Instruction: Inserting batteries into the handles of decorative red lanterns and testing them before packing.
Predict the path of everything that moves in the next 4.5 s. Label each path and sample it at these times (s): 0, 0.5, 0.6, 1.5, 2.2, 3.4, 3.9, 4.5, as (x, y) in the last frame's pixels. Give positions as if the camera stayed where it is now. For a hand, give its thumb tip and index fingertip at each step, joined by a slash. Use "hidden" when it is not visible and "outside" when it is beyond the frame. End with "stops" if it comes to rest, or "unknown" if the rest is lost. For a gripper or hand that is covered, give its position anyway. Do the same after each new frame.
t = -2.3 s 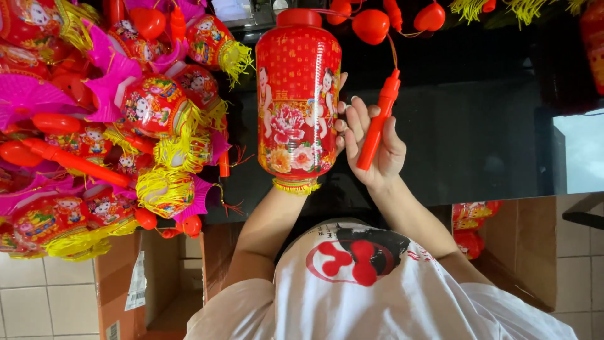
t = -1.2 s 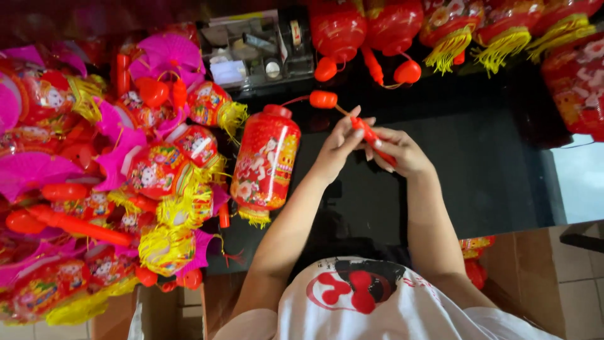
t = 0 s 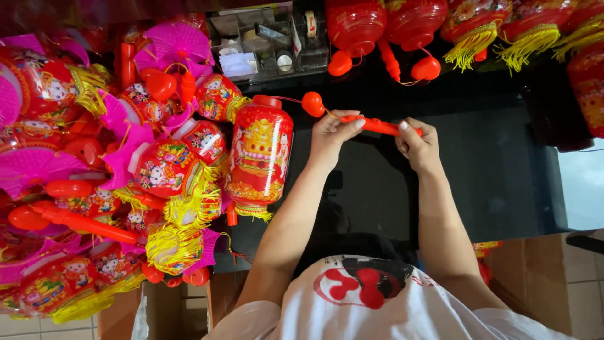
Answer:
red plastic lantern handle: (381, 127) (378, 123) (376, 124) (370, 118) (373, 115) (379, 120) (369, 124) (339, 171)
left hand: (362, 123)/(357, 112) (355, 117)/(351, 106) (357, 118)/(351, 105) (347, 112)/(344, 102) (349, 112)/(346, 100) (353, 116)/(350, 102) (331, 102)/(336, 96) (324, 104)/(335, 98)
right hand: (402, 121)/(399, 143) (398, 126)/(393, 134) (396, 124)/(392, 136) (388, 124)/(387, 120) (395, 121)/(399, 106) (395, 124)/(390, 115) (376, 136)/(385, 121) (338, 183)/(336, 172)

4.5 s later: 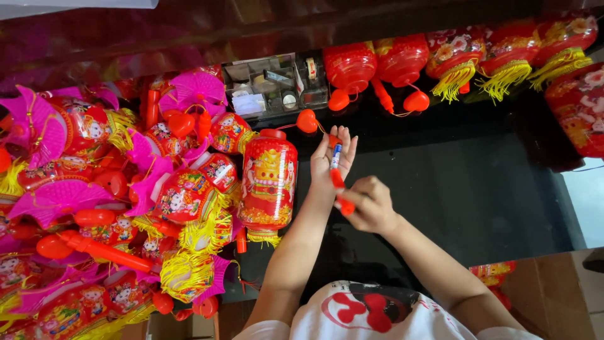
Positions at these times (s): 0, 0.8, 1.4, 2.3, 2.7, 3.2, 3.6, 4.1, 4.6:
red plastic lantern handle: (342, 192) (406, 129) (361, 146) (363, 129) (365, 129) (357, 160) (349, 153) (343, 149) (340, 150)
pair of blue and white batteries: (336, 156) (350, 157) (349, 149) (354, 135) stops
left hand: (325, 134)/(335, 129) (344, 132)/(354, 130) (328, 132)/(338, 135) (322, 133)/(330, 133) (318, 132)/(331, 133) (331, 130)/(337, 124) (320, 129)/(326, 124) (315, 132)/(322, 123) (315, 131)/(320, 122)
right hand: (341, 204)/(339, 193) (420, 113)/(410, 115) (344, 156)/(347, 142) (350, 138)/(358, 123) (347, 137)/(360, 127) (345, 163)/(355, 151) (344, 157)/(349, 151) (348, 157)/(346, 152) (343, 157)/(343, 155)

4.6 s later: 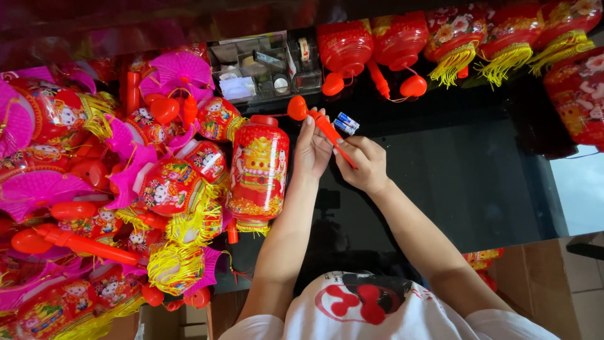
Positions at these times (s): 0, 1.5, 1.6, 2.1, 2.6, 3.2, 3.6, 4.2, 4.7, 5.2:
left hand: (309, 118)/(314, 109) (302, 121)/(306, 109) (304, 121)/(309, 109) (309, 122)/(313, 111) (310, 123)/(315, 108) (308, 125)/(310, 109) (308, 125)/(310, 110) (312, 125)/(313, 110) (321, 129)/(322, 113) (321, 133)/(324, 115)

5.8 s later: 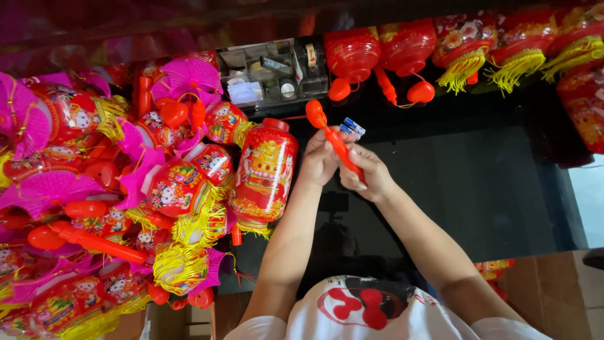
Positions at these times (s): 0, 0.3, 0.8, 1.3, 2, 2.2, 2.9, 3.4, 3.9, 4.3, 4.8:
red cylindrical lantern with yellow tassel: (263, 175) (263, 175) (281, 176) (342, 186) (370, 269) (396, 222) (555, 312) (559, 322) (522, 299) (518, 300) (507, 299)
red plastic lantern handle: (344, 155) (356, 149) (376, 144) (416, 186) (444, 327) (463, 253) (587, 339) outside (525, 317) hidden hidden
left hand: (331, 141)/(338, 125) (345, 139)/(350, 123) (314, 192)/(267, 147) (352, 236)/(309, 166) (339, 269)/(348, 250) (379, 229)/(393, 214) (595, 328)/(546, 266) (563, 338)/(549, 296) (493, 329)/(501, 296) (474, 314)/(487, 293) (516, 336)/(517, 311)
right hand: (351, 150)/(339, 149) (362, 143)/(345, 149) (386, 146)/(368, 135) (405, 199)/(413, 167) (459, 330)/(436, 300) (458, 269)/(450, 231) (552, 333)/(581, 320) (564, 328)/(559, 324) (509, 301)/(525, 305) (500, 294)/(538, 321) (553, 321)/outside

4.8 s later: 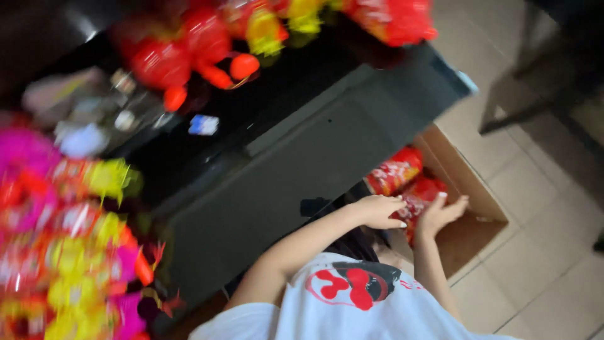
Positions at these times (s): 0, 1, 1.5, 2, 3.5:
red cylindrical lantern with floral print: (389, 17) (376, 12) (370, 10) (373, 23) (209, 167)
left hand: (405, 224)/(405, 203) (175, 216)/(154, 208) (175, 199)/(155, 187) (175, 197)/(156, 185) (179, 212)/(155, 189)
right hand: (444, 194)/(467, 197) (155, 172)/(149, 145) (331, 22)/(345, 18) (357, 52)/(376, 22) (233, 231)/(235, 165)

